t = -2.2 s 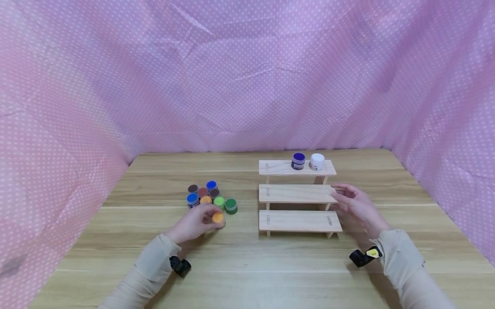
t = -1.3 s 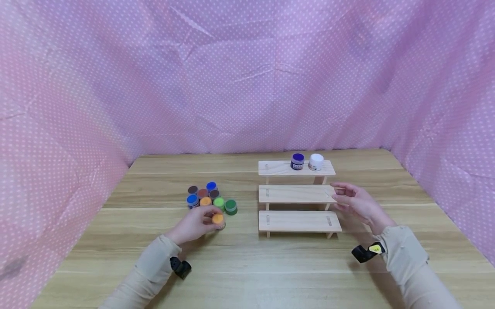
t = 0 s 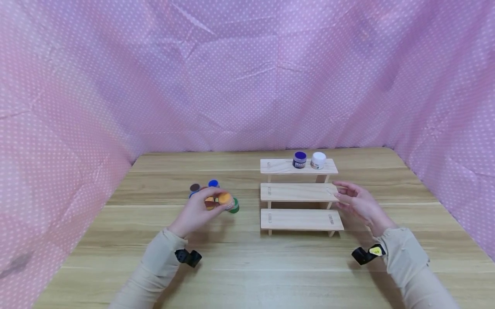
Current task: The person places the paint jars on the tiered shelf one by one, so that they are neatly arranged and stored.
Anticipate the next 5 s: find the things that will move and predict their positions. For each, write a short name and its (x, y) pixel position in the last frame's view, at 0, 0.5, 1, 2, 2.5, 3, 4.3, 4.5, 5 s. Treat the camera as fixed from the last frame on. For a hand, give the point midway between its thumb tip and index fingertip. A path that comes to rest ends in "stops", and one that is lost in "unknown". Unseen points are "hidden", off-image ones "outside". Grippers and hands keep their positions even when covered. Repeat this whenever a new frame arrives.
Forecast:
orange paint jar: (226, 201) (233, 195) (240, 187) (262, 169) (271, 162) (278, 160) (283, 159) stops
left hand: (225, 201) (234, 195) (240, 187) (263, 168) (274, 161) (281, 159) (286, 156) (284, 155) (274, 152)

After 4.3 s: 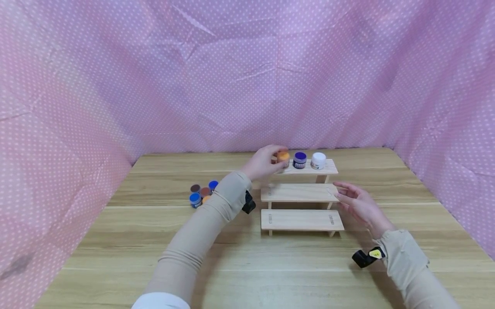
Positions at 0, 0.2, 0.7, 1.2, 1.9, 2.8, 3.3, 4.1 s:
left hand: (286, 157) (284, 156) (275, 153) (262, 160) (247, 171) (239, 189) (237, 198) (237, 203)

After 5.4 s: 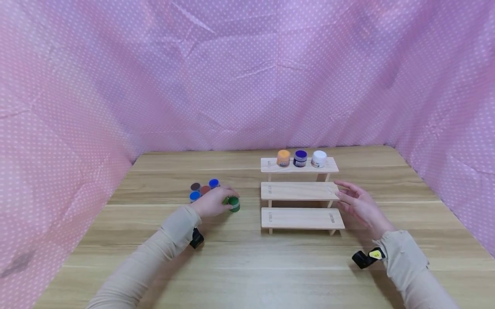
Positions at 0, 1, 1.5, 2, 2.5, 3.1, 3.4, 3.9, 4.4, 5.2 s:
dark green paint jar: (234, 203) (238, 197) (239, 185) (243, 177) (255, 175) (260, 170) (263, 167) (268, 162) stops
left hand: (234, 204) (238, 196) (237, 183) (241, 175) (254, 173) (259, 167) (262, 164) (269, 161) stops

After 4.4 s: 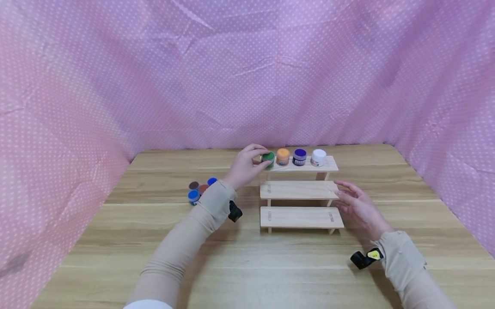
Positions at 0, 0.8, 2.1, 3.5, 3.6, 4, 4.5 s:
left hand: (269, 158) (270, 158) (257, 161) (214, 194) (215, 196) (220, 198) (220, 200)

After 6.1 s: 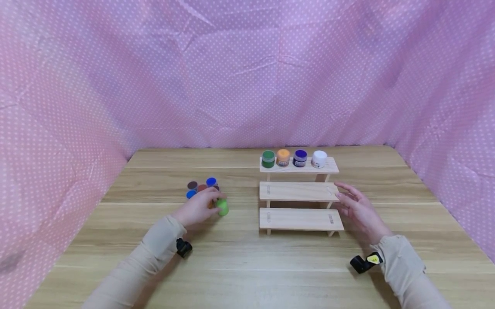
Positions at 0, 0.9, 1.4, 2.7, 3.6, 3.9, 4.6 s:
light green paint jar: (222, 208) (225, 212) (225, 212) (228, 206) (242, 191) (249, 188) (270, 182)
left hand: (221, 206) (226, 212) (226, 214) (229, 206) (242, 189) (249, 185) (270, 179)

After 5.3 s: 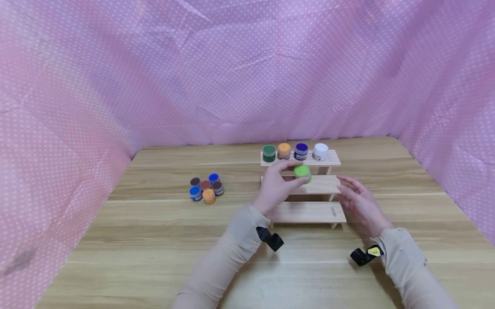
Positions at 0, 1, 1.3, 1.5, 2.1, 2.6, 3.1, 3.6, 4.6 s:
light green paint jar: (302, 174) (326, 178) stops
left hand: (306, 172) (331, 177) (331, 178) (331, 179) (330, 179) (329, 177) (317, 177) (301, 185) (244, 182)

